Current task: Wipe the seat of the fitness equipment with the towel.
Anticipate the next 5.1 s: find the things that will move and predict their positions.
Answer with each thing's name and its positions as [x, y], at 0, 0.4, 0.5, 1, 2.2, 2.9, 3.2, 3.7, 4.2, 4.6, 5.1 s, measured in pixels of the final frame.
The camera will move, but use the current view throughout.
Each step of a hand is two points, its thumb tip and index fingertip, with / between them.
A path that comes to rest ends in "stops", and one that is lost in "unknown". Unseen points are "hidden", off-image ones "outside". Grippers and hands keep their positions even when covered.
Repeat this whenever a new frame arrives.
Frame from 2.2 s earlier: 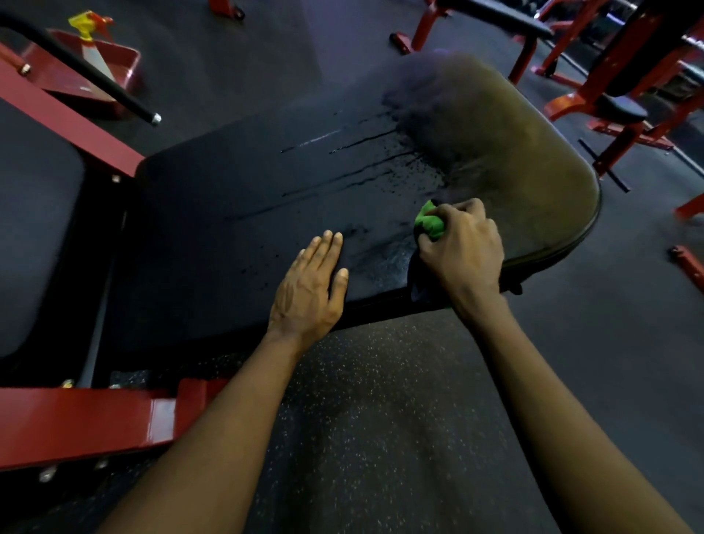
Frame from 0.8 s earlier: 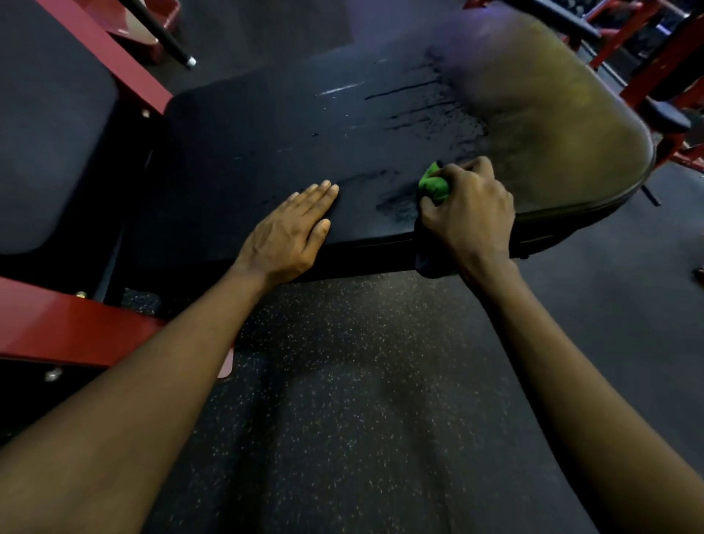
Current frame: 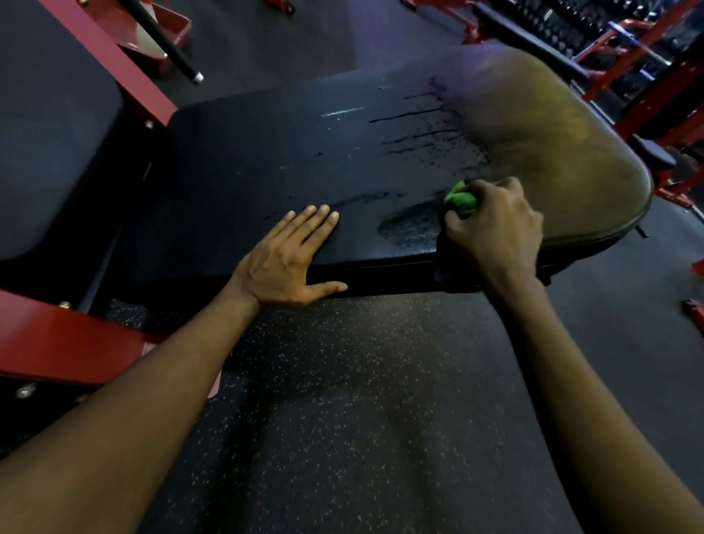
green and black towel: [461, 209] [420, 239] [453, 234] [385, 251] [390, 253] [366, 254] [375, 249] [372, 255] [354, 248] [286, 261] [347, 244]
left hand: [342, 285]/[328, 213] [342, 287]/[325, 213] [341, 285]/[324, 212] [342, 285]/[325, 212] [342, 286]/[325, 212] [306, 288]/[290, 216] [302, 272]/[292, 216] [268, 257]/[267, 216] [249, 252]/[252, 217] stops
right hand: [450, 206]/[465, 187] [415, 246]/[421, 219] [440, 239]/[449, 214] [388, 256]/[391, 229] [389, 263]/[390, 234] [362, 267]/[360, 238] [363, 255]/[368, 234] [366, 259]/[371, 238] [342, 254]/[348, 230] [282, 269]/[284, 245] [339, 250]/[349, 228]

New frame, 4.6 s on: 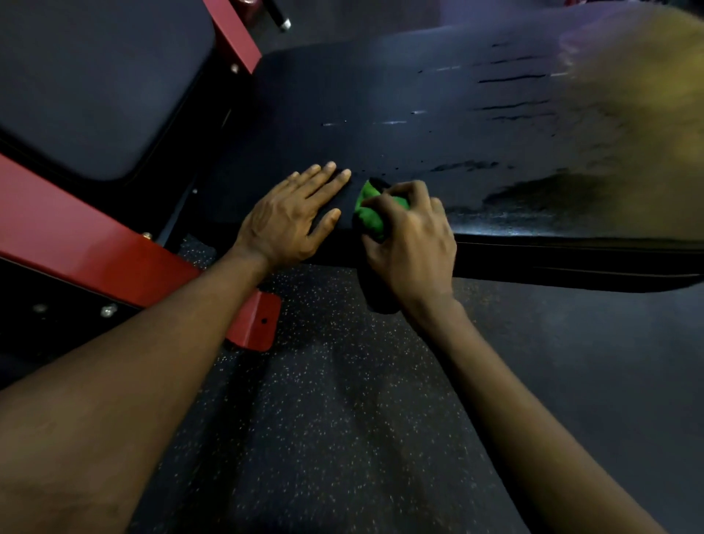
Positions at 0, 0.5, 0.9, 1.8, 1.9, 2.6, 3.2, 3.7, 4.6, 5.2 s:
green and black towel: [374, 224] [445, 215] [418, 206] [397, 185] [383, 186] [418, 175] [419, 179] [427, 185] [516, 168] [487, 153]
left hand: [334, 209]/[339, 171] [333, 208]/[338, 171] [333, 209]/[337, 171] [332, 209]/[337, 171] [333, 209]/[337, 171] [332, 208]/[338, 170] [347, 202]/[346, 168] [379, 192]/[372, 160] [379, 194]/[372, 160] [387, 188]/[375, 158]
right hand: [369, 231]/[375, 206] [436, 220]/[450, 196] [411, 207]/[419, 181] [387, 182]/[398, 156] [373, 182]/[381, 158] [417, 173]/[427, 149] [421, 179]/[430, 153] [423, 166]/[435, 145] [486, 146]/[510, 134] [457, 174]/[463, 164]

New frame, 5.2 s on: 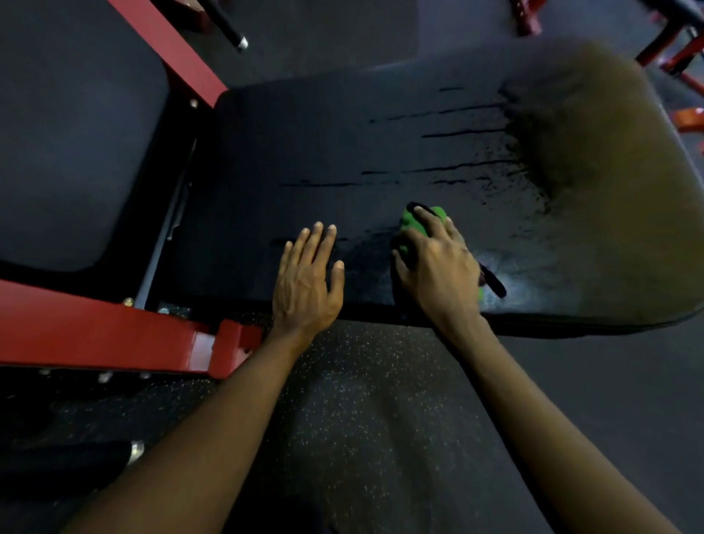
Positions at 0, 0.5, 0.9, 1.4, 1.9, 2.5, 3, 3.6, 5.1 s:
green and black towel: [420, 231] [458, 223] [484, 212] [412, 212] [442, 197] [533, 188] [563, 157] [515, 145] [414, 149]
left hand: [336, 262]/[326, 228] [332, 263]/[324, 229] [333, 262]/[325, 229] [333, 263]/[324, 230] [335, 262]/[327, 230] [376, 226]/[362, 195] stops
right hand: [394, 253]/[401, 238] [446, 243]/[446, 226] [478, 223]/[473, 200] [411, 228]/[404, 212] [435, 207]/[433, 192] [528, 186]/[531, 174] [559, 149]/[555, 142] [504, 135]/[506, 129] [405, 189]/[403, 151]

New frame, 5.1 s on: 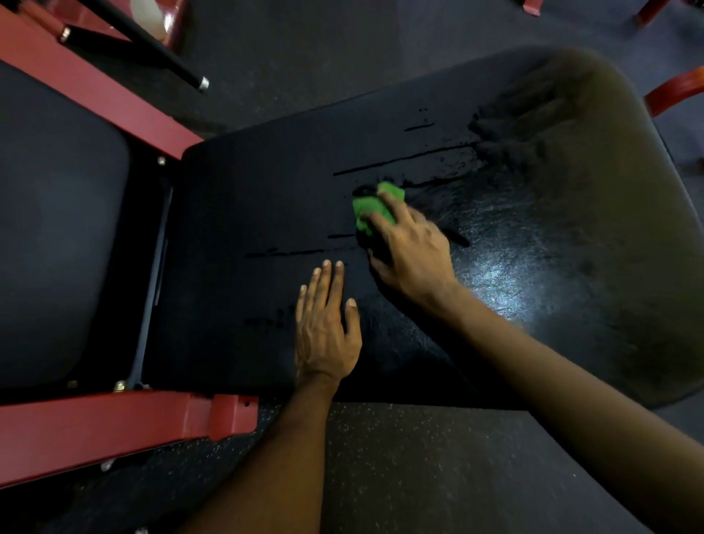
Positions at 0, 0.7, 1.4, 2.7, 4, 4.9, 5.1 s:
green and black towel: [380, 215] [376, 228] [375, 220] [419, 158] [389, 167] [461, 135] [434, 143]
left hand: [346, 299]/[334, 265] [346, 299]/[334, 265] [347, 299]/[337, 265] [347, 300]/[338, 266] [332, 246]/[318, 216] stops
right hand: [375, 258]/[368, 218] [385, 268]/[373, 228] [359, 241]/[365, 220] [426, 170]/[427, 147] [390, 186]/[387, 162] [445, 159]/[448, 137] [447, 155]/[444, 129]

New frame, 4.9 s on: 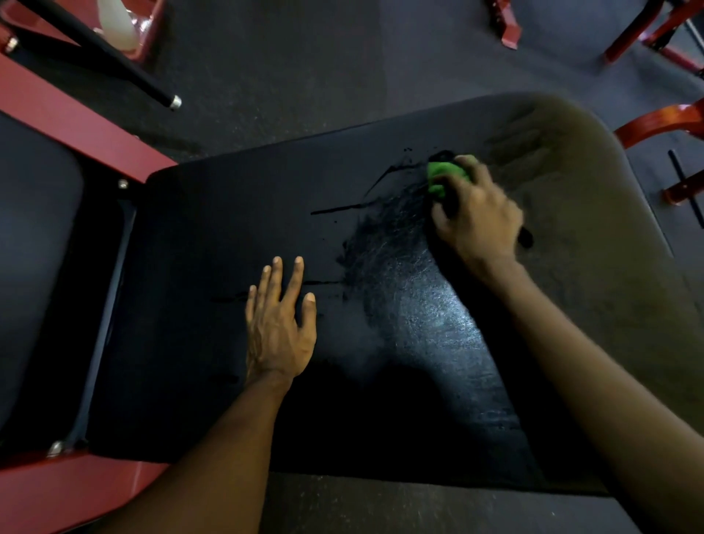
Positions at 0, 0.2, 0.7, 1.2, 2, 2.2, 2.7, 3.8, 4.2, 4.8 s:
green and black towel: [448, 183] [420, 188] [382, 197] [387, 164] [332, 178] [323, 171] [328, 168] [360, 159] [353, 165] [392, 145]
right hand: [430, 207]/[434, 183] [432, 202]/[429, 175] [382, 219]/[377, 195] [380, 187]/[381, 163] [336, 188]/[334, 164] [326, 199]/[323, 173] [330, 181]/[329, 155] [360, 178]/[360, 153] [364, 175]/[360, 150] [394, 160]/[397, 136]

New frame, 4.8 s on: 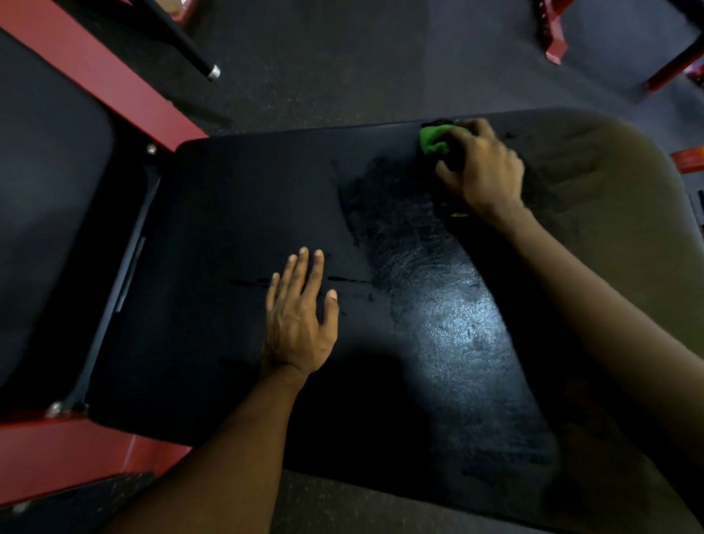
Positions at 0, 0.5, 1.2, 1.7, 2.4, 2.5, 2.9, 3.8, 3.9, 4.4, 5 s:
green and black towel: [440, 146] [413, 232] [353, 288] [299, 330] [268, 304] [259, 281] [238, 352] [263, 340] [287, 333] [282, 337] [306, 303]
left hand: [329, 290]/[314, 252] [330, 291]/[314, 253] [293, 303]/[286, 268] [240, 346]/[238, 303] [233, 339]/[224, 301] [232, 338]/[223, 300] [206, 358]/[207, 312] [195, 352]/[200, 312] stops
right hand: [440, 162]/[446, 137] [414, 255]/[410, 223] [350, 305]/[355, 276] [304, 347]/[303, 315] [264, 315]/[267, 287] [253, 292]/[259, 263] [236, 373]/[231, 339] [241, 332]/[271, 308] [254, 314]/[306, 296] [257, 375]/[290, 308] [282, 314]/[298, 262]

